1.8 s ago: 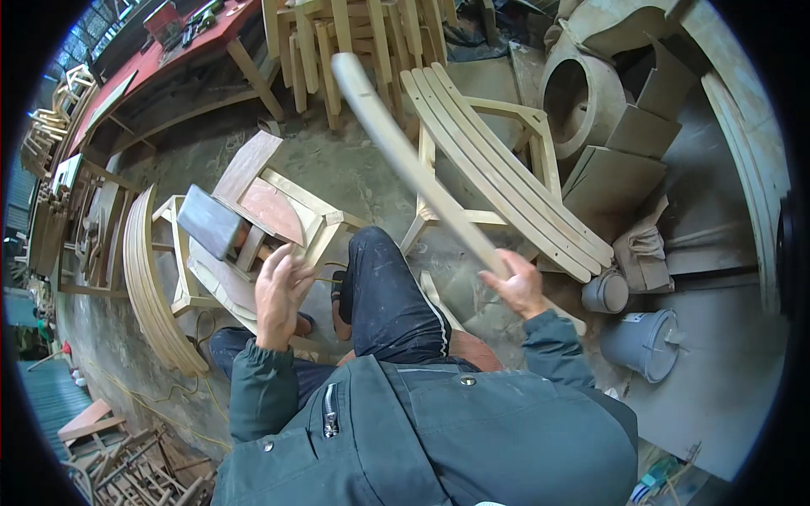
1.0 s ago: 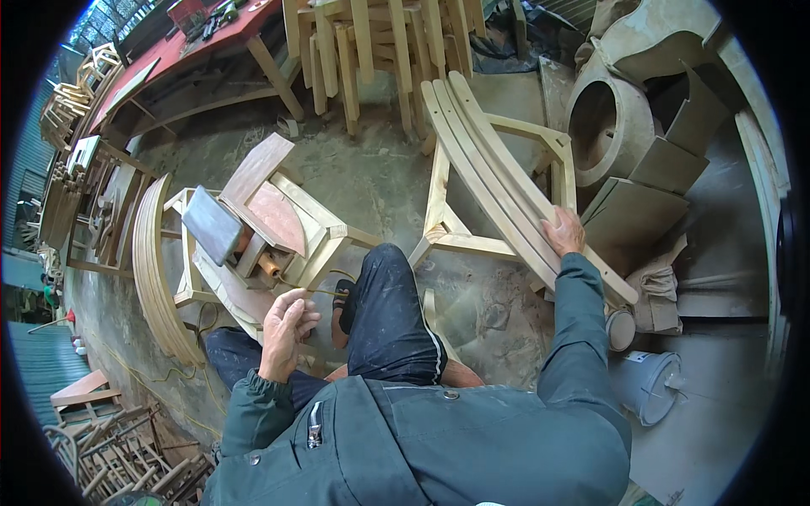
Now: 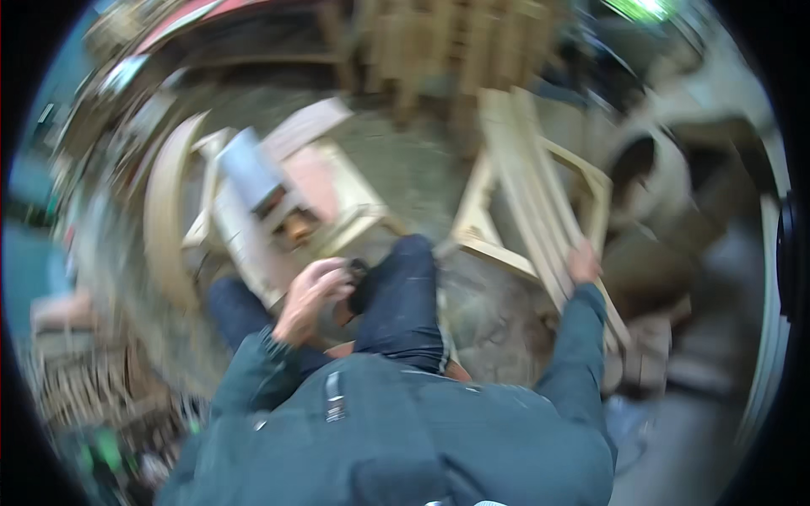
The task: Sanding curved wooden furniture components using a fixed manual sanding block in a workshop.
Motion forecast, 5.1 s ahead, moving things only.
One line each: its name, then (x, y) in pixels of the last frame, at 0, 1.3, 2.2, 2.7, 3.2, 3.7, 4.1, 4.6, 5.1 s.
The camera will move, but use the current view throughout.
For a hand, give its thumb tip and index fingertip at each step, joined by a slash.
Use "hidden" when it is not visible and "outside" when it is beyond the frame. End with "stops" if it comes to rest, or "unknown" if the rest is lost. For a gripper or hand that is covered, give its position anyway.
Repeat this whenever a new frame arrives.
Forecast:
curved wooden slat: (557, 205) (580, 199) stops
curved wooden slat: (181, 207) (181, 207) (195, 179) (251, 138) (346, 219) (329, 201) (311, 180) (305, 149) (314, 168)
left hand: (338, 270)/(345, 264) (204, 296)/(220, 286) (244, 259)/(235, 245) (292, 208)/(286, 193) (298, 162)/(264, 151) (284, 155)/(263, 142) (259, 139)/(246, 133) (247, 114)/(236, 110) (254, 125)/(244, 121)
right hand: (571, 253)/(583, 239) (352, 227)/(338, 208) (335, 272)/(328, 253) (350, 290)/(352, 244) (450, 372)/(457, 343) (430, 355)/(436, 327) (390, 306)/(395, 278) (320, 227)/(328, 203) (343, 265)/(353, 237)

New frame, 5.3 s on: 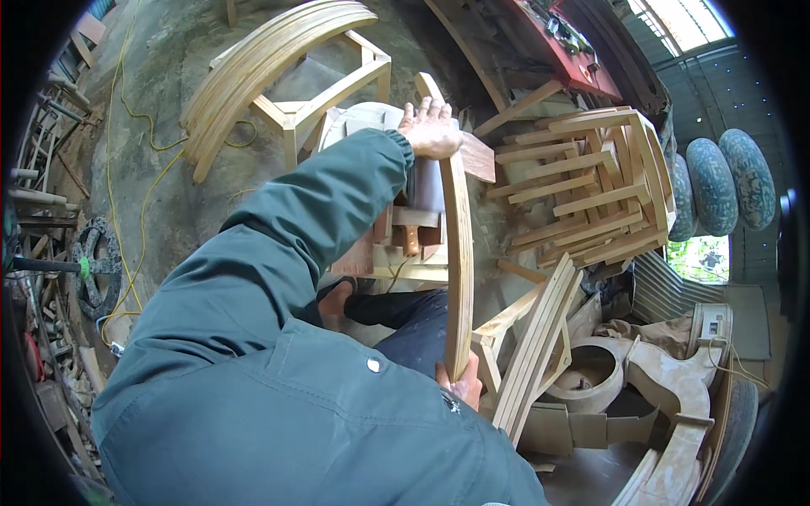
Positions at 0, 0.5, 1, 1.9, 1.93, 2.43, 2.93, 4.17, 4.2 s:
curved wooden slat: (458, 228) (462, 269) (459, 252) (448, 198) (447, 196) (446, 166) (448, 136) (455, 170) (457, 176)
left hand: (458, 130)/(443, 106) (469, 199)/(457, 155) (470, 175)/(454, 138) (436, 85)/(422, 69) (435, 84)/(422, 69) (429, 70)/(429, 67) (437, 64)/(427, 47) (462, 152)/(452, 121) (464, 163)/(454, 130)
right hand: (440, 366)/(463, 347) (427, 411)/(453, 395) (427, 404)/(451, 386) (436, 346)/(460, 313) (437, 343)/(460, 310) (440, 276)/(459, 236) (438, 193)/(452, 157) (438, 268)/(461, 230) (438, 281)/(462, 244)

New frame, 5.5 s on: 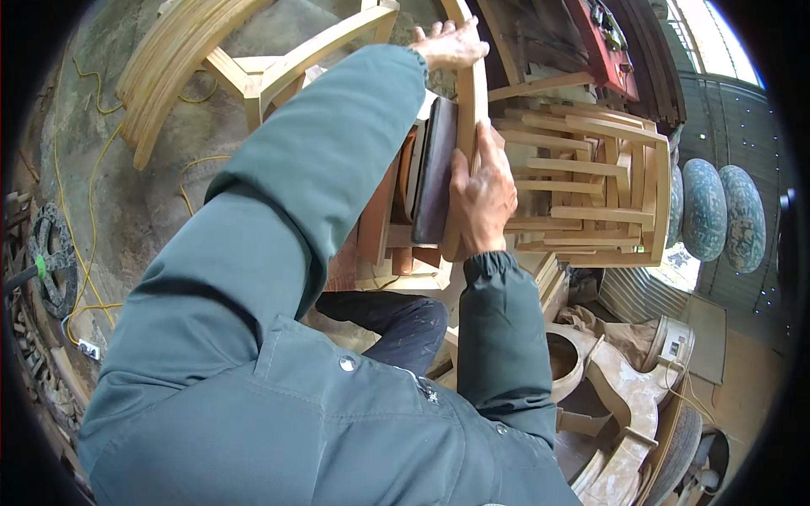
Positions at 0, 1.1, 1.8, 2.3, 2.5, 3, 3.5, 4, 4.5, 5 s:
curved wooden slat: (471, 86) (484, 135) (470, 184) (494, 107) (496, 87) (476, 120) (459, 201) (446, 226) (451, 169) (468, 87)
left hand: (464, 41)/(450, 10) (489, 141)/(498, 89) (475, 201)/(487, 145) (508, 95)/(510, 30) (514, 69)/(514, 12) (482, 106)/(490, 54) (464, 210)/(478, 159) (448, 276)/(461, 230) (471, 131)/(470, 73) (339, 121)/(321, 84)
right hand: (446, 151)/(471, 114) (435, 251)/(461, 227) (405, 305)/(433, 293) (443, 219)/(476, 195) (449, 193)/(484, 166) (423, 247)/(453, 224) (400, 321)/(429, 309) (388, 356)/(410, 345) (427, 271)/(455, 248) (455, 151)/(475, 124)

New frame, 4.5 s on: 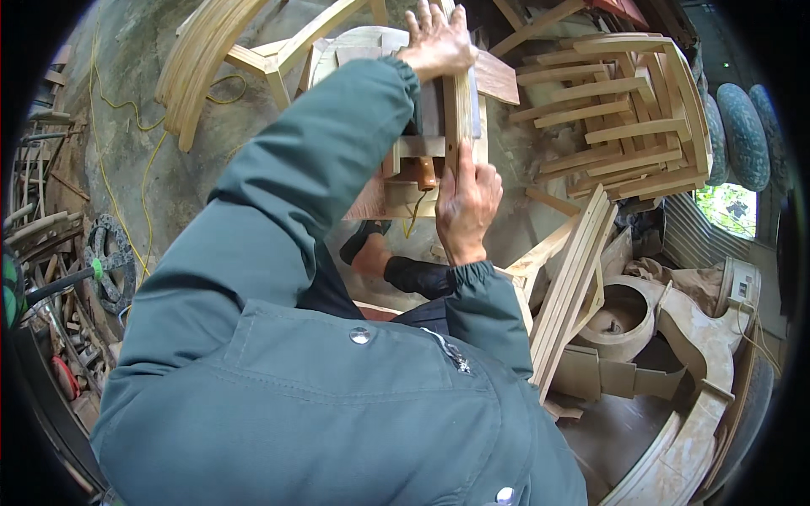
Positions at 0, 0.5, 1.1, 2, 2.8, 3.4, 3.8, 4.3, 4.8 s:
curved wooden slat: (456, 78) (447, 10) (449, 21) (464, 118) (482, 189) (501, 258) (484, 192) (502, 202) (492, 228)
left hand: (471, 51)/(454, 6) (351, 60)/(334, 39) (334, 90)/(332, 70) (475, 53)/(471, 16) (489, 85)/(475, 39) (500, 128)/(480, 63) (462, 56)/(443, 19) (516, 86)/(495, 37) (497, 95)/(476, 48)
right hand: (452, 173)/(470, 141) (453, 61)/(465, 38) (464, 107)/(473, 79) (439, 262)/(469, 239) (457, 358)/(480, 336) (463, 434)/(492, 425) (469, 389)/(503, 370) (487, 389)/(516, 372) (470, 413)/(498, 398)

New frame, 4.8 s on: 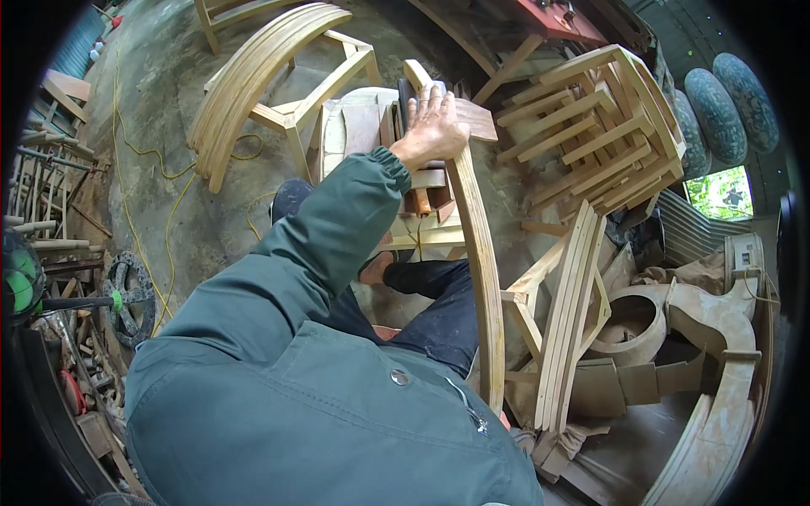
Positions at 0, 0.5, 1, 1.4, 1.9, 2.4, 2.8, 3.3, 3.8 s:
curved wooden slat: (476, 228) (460, 176) (450, 142) (450, 112) (429, 64) (432, 78) (451, 136) (499, 220) (528, 210)
left hand: (464, 124)/(445, 92) (438, 80)/(424, 64) (421, 62)/(421, 61) (430, 56)/(427, 47) (435, 46)/(423, 29) (438, 69)/(430, 48) (473, 158)/(460, 120) (501, 203)/(496, 144) (482, 129)/(482, 117)
right hand: (487, 413)/(513, 393) (473, 350)/(492, 329) (466, 272)/(485, 234) (448, 188)/(461, 148) (430, 100)/(439, 73) (438, 127)/(447, 99) (464, 258)/(480, 215) (504, 401)/(525, 371) (549, 454)/(573, 427)

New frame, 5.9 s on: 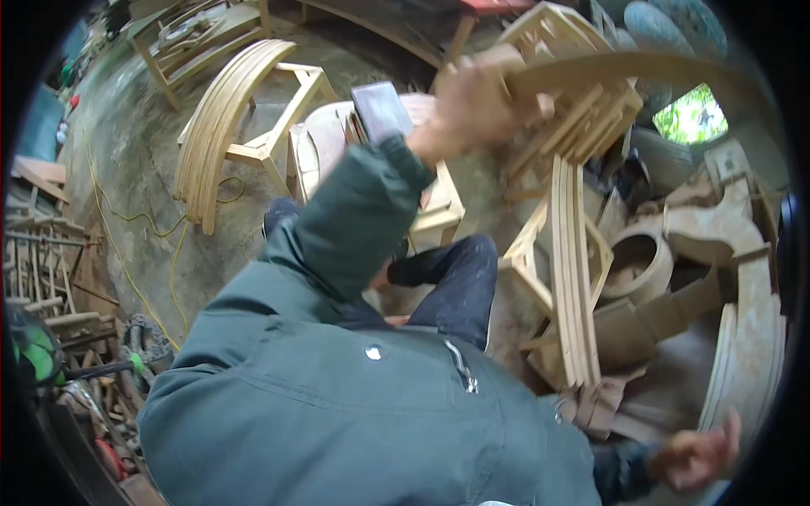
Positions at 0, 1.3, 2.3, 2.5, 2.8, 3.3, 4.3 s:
curved wooden slat: (658, 68) (655, 99) (517, 47) (493, 6) outside (492, 55) outside
left hand: (539, 100)/(519, 88) (540, 150)/(527, 120) (447, 85)/(439, 80) (438, 75)/(430, 73) (425, 71)/(417, 70) (436, 77)/(426, 72) (465, 107)/(444, 96)

